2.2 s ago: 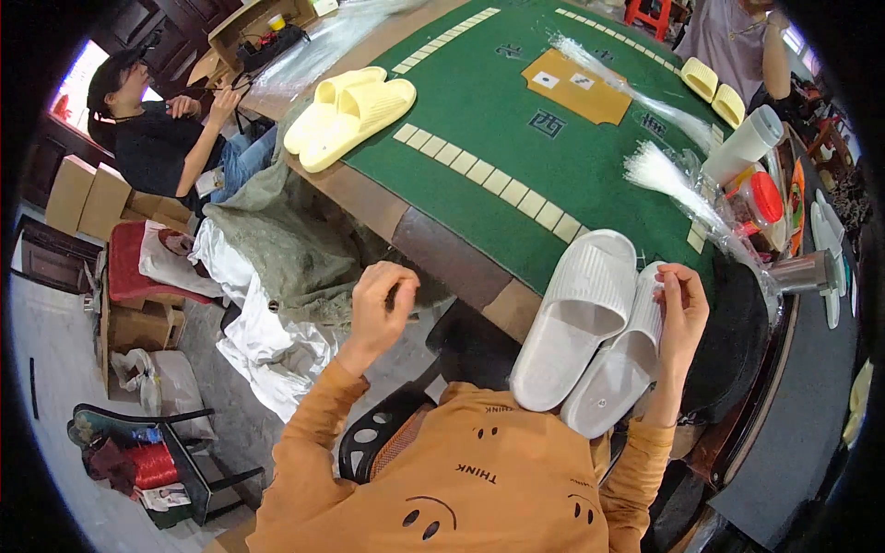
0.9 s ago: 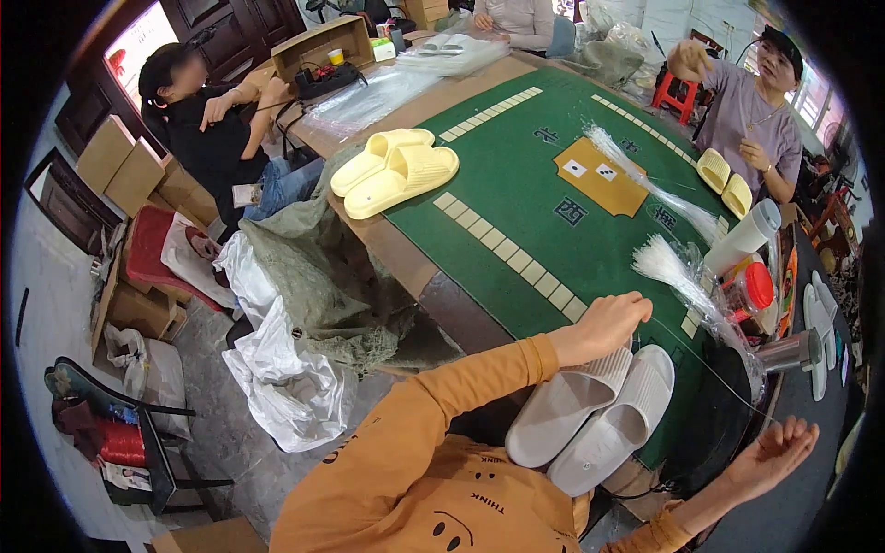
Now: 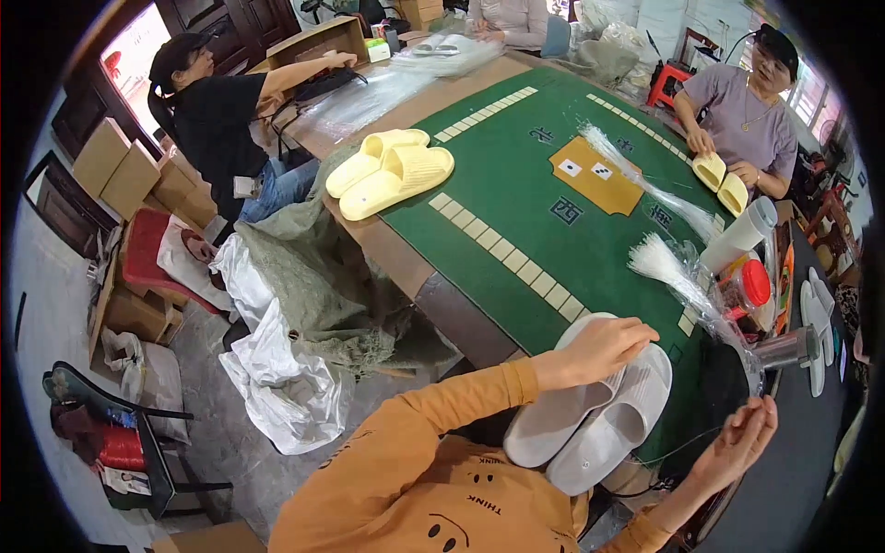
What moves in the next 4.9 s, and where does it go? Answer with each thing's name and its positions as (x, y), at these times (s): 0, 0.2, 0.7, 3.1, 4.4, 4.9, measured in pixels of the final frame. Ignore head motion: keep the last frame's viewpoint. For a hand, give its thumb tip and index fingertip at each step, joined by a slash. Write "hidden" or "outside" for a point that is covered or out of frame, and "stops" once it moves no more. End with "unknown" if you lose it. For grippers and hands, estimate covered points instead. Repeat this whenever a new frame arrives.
thin clear plastic tie: (680, 448) (663, 427) (650, 373) (674, 442) (673, 439) (674, 451)
left hand: (643, 345)/(653, 337) (638, 349)/(651, 340) (611, 357)/(635, 355) (594, 329)/(599, 337) stops
right hand: (761, 413)/(765, 396) (718, 383)/(718, 368) (693, 374)/(691, 366) unknown

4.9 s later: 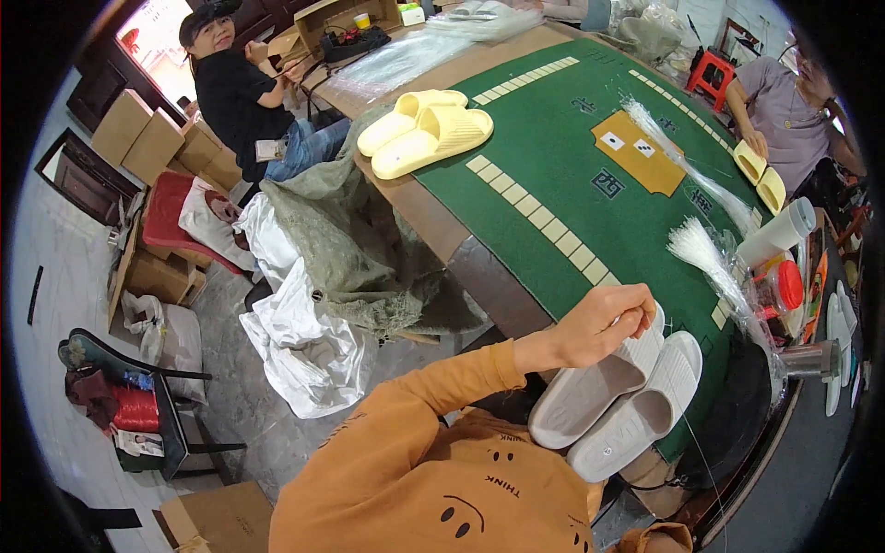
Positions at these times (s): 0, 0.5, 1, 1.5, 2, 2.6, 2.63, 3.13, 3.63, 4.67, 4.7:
thin clear plastic tie: (700, 449) (693, 447) (720, 427) (718, 392) (710, 401) (686, 453) (687, 453) (713, 329) (697, 328) stops
left hand: (636, 315)/(640, 325) (631, 313)/(633, 322) (631, 301)/(639, 312) (607, 267)/(610, 281) (597, 235)/(594, 257) (613, 240)/(613, 242) (619, 243)/(617, 244) (705, 320)/(709, 321) (685, 325)/(695, 329) (682, 333)/(683, 336) (681, 333)/(683, 336)

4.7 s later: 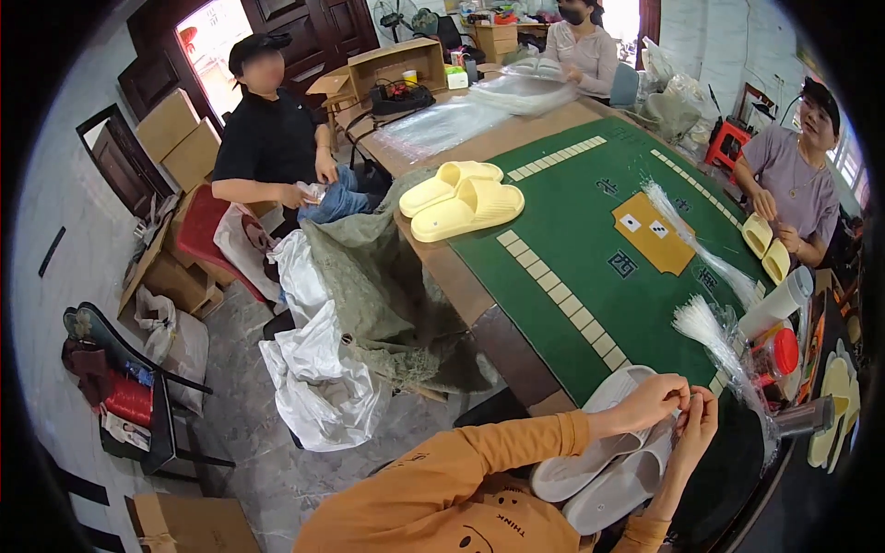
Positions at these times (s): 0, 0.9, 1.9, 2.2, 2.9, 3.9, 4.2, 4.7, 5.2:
pair of yellow slippers: hidden (846, 395) (846, 395) hidden hidden (762, 542) outside outside (764, 518)
thin clear plastic tie: (687, 397) (689, 393) (640, 469) (654, 457) (649, 464) (640, 479) (643, 478) (638, 478) (605, 456)
left hand: (677, 401)/(679, 404) (682, 398)/(683, 400) (638, 442)/(643, 453) (633, 424)/(645, 436) (620, 435)/(637, 446) (609, 463)/(624, 469) (608, 461)/(622, 470) (611, 456)/(622, 465) (601, 477)/(622, 481)
right hand: (698, 394)/(692, 392) (698, 394)/(686, 391) (737, 444)/(738, 431) unknown

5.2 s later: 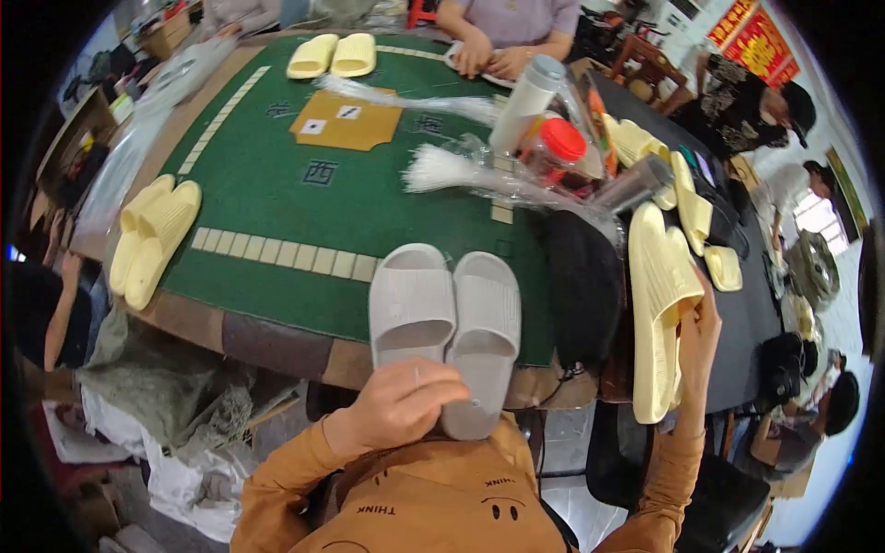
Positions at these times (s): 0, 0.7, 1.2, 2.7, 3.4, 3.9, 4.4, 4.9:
pair of yellow slippers: (661, 297) (299, 272) (287, 272) (257, 274) (219, 259) stops
thin clear plastic tie: (419, 376) (227, 327) (335, 381) (557, 336) (563, 354) (512, 385) (510, 399) (467, 392)
left hand: (436, 395)/(458, 387) (298, 358)/(321, 348) (328, 319)/(339, 303) (263, 272)/(262, 267) (207, 262)/(215, 243) (469, 407)/(484, 357) (390, 407)/(404, 382) (415, 432)/(426, 417)
right hand: (683, 305)/(685, 269) (294, 253)/(303, 221) (350, 286)/(332, 265) (552, 337)/(529, 339) (573, 342)/(544, 340) (537, 376)/(510, 358) (632, 349)/(627, 330) (515, 387)/(511, 379)

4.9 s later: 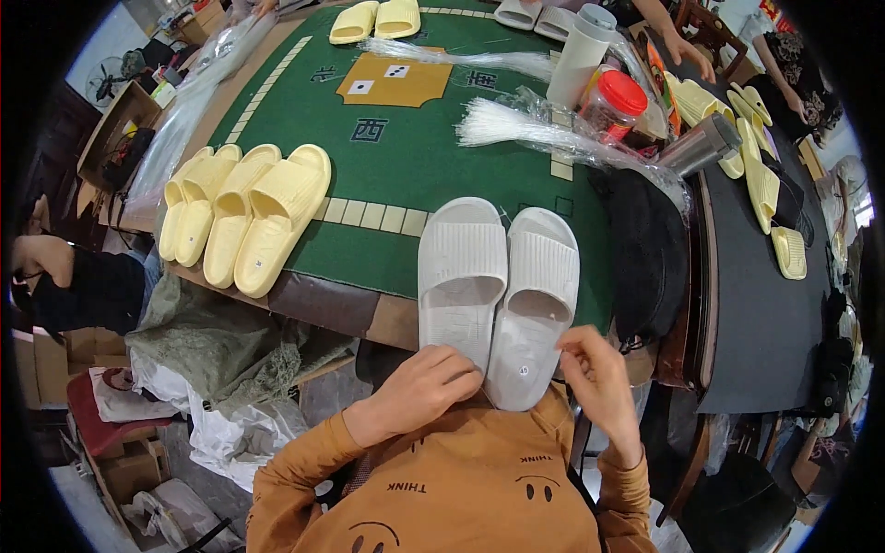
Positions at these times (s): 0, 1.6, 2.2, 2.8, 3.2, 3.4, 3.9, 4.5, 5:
thin clear plastic tie: (519, 357) (484, 199) (513, 212) (516, 207) (505, 212) (510, 211) (481, 196) (480, 195) (526, 204)
left hand: (460, 395)/(473, 381) (521, 320)/(498, 311) (514, 309)/(491, 308) (522, 298)/(495, 285) (521, 301)/(493, 288) (521, 303)/(494, 287) (524, 305)/(496, 287) (524, 306)/(495, 285) (505, 331)/(508, 297)
right hand: (569, 356)/(566, 347) (505, 291)/(519, 300) (496, 304)/(516, 300) (539, 205)/(533, 200) (520, 209)/(527, 207) (527, 197)/(536, 195) (488, 181)/(484, 182) (487, 187)/(481, 179) (553, 183)/(549, 179)

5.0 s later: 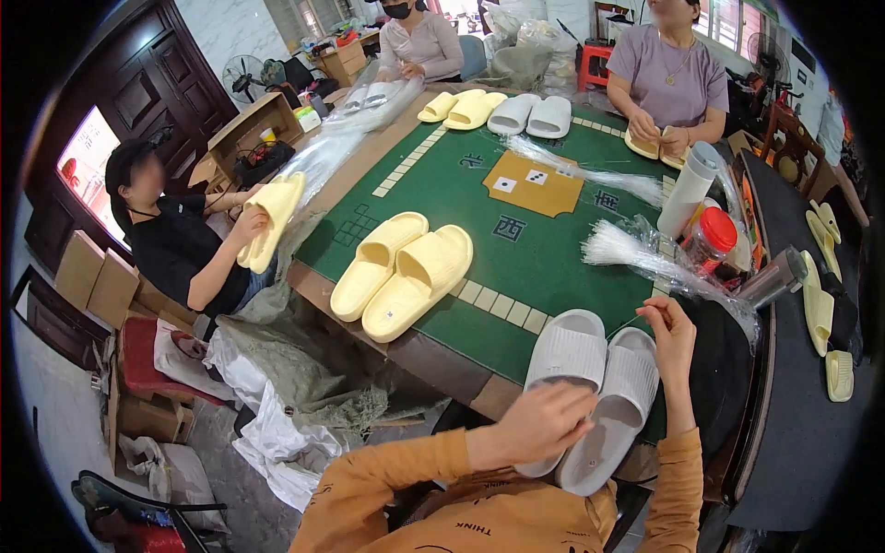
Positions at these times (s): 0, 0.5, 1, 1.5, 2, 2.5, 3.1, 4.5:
left hand: (585, 427)/(596, 400) (625, 329)/(626, 316) (616, 321)/(613, 321) (610, 325)/(611, 324) (612, 325)/(610, 325) (612, 325)/(610, 323) (612, 329)/(613, 323) (599, 331)/(601, 328)
right hand: (650, 309)/(647, 304) (634, 325)/(630, 324) (632, 325)/(627, 305) (625, 326)/(628, 317) (627, 326)/(627, 320) (623, 327)/(622, 322) (625, 328)/(627, 324) (630, 322)/(622, 306)

